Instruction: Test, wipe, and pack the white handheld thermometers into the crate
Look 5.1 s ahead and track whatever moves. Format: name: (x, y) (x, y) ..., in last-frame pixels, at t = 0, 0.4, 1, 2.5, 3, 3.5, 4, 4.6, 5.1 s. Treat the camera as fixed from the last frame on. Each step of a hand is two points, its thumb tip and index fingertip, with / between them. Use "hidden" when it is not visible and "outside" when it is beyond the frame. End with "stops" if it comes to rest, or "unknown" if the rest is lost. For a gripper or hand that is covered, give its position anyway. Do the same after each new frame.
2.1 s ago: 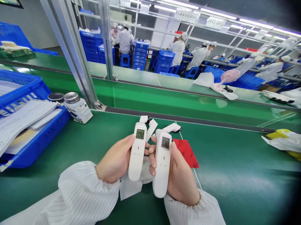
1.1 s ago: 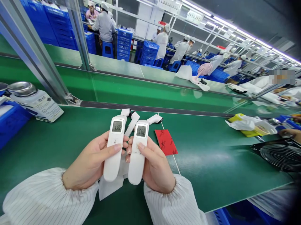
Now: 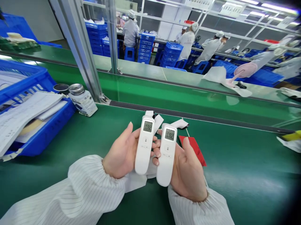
white handheld thermometer: (144, 145) (141, 146) (142, 146) (140, 146) (141, 144) (140, 144) (138, 143) (135, 150) (139, 147)
white handheld thermometer: (166, 155) (163, 154) (164, 153) (162, 151) (171, 156) (166, 150) (163, 150) (160, 149) (163, 149)
left hand: (132, 122)/(156, 134) (132, 122)/(156, 133) (134, 124)/(154, 132) (136, 128)/(148, 130) (143, 134)/(154, 136) (141, 131)/(155, 135) (137, 129)/(152, 134) (139, 130)/(149, 138) (142, 134)/(152, 138)
right hand: (181, 135)/(156, 133) (180, 134)/(156, 132) (179, 133)/(160, 136) (168, 139)/(158, 133) (176, 142)/(164, 138) (186, 138)/(165, 133) (178, 138)/(160, 131) (159, 152)/(175, 125) (171, 137)/(163, 128)

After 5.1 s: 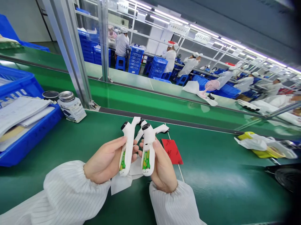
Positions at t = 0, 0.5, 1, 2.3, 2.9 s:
white handheld thermometer: (148, 150) (153, 145) (151, 153) (154, 157) (154, 158)
left hand: (130, 137)/(139, 140) (127, 137)/(134, 136) (128, 134)/(133, 126) (121, 130)/(136, 128) (124, 133)/(133, 127)
right hand: (153, 139)/(149, 132) (158, 138)/(150, 134) (158, 140)/(147, 136) (160, 141)/(148, 144) (164, 141)/(148, 145)

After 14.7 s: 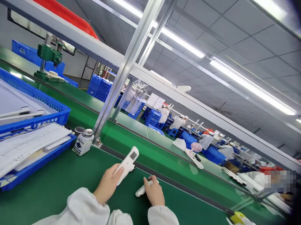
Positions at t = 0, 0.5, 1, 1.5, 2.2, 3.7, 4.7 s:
white handheld thermometer: (126, 166) (117, 177) (124, 183) (128, 189) (118, 191) stops
white handheld thermometer: (145, 187) (153, 188) (140, 193) (141, 197) (134, 202) (135, 201) (132, 200)
left hand: (125, 166)/(128, 169) (125, 179)/(124, 175) (128, 186)/(129, 183) (131, 197)/(136, 189) (121, 173)/(128, 184) (123, 174)/(133, 189) (119, 171)/(130, 185)
right hand: (146, 177)/(148, 178) (155, 179)/(152, 177) (137, 195)/(137, 185) (135, 200)/(137, 186) (145, 185)/(131, 189) (147, 186)/(132, 183) (144, 185)/(130, 182)

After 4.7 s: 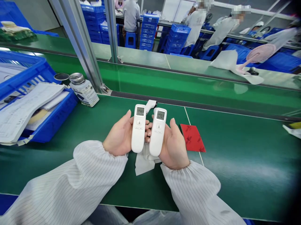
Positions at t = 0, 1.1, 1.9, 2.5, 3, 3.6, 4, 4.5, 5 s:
white handheld thermometer: (139, 128) (138, 127) (140, 130) (144, 135) (136, 134) (140, 133) (139, 130) (138, 129) (137, 129)
white handheld thermometer: (158, 132) (158, 131) (162, 131) (162, 130) (151, 122) (154, 119) (151, 114) (151, 113) (148, 113)
red rectangular sheet: (192, 138) (192, 138) (192, 138) (192, 138) (189, 135) (175, 145) (167, 139) (165, 138) (163, 135)
left hand: (132, 110)/(151, 120) (152, 124)/(148, 117) (138, 114)/(151, 119) (160, 140)/(151, 123) (154, 132)/(149, 121) (157, 139)/(149, 121) (152, 135)/(147, 122) (151, 132)/(146, 123) (150, 131)/(145, 122)
right hand: (171, 117)/(151, 118) (174, 117)/(156, 122) (179, 118)/(161, 119) (172, 118)/(158, 118) (183, 136)/(190, 126) (165, 153)/(161, 138) (158, 142)/(154, 131) (156, 138)/(153, 129) (154, 137)/(151, 129)

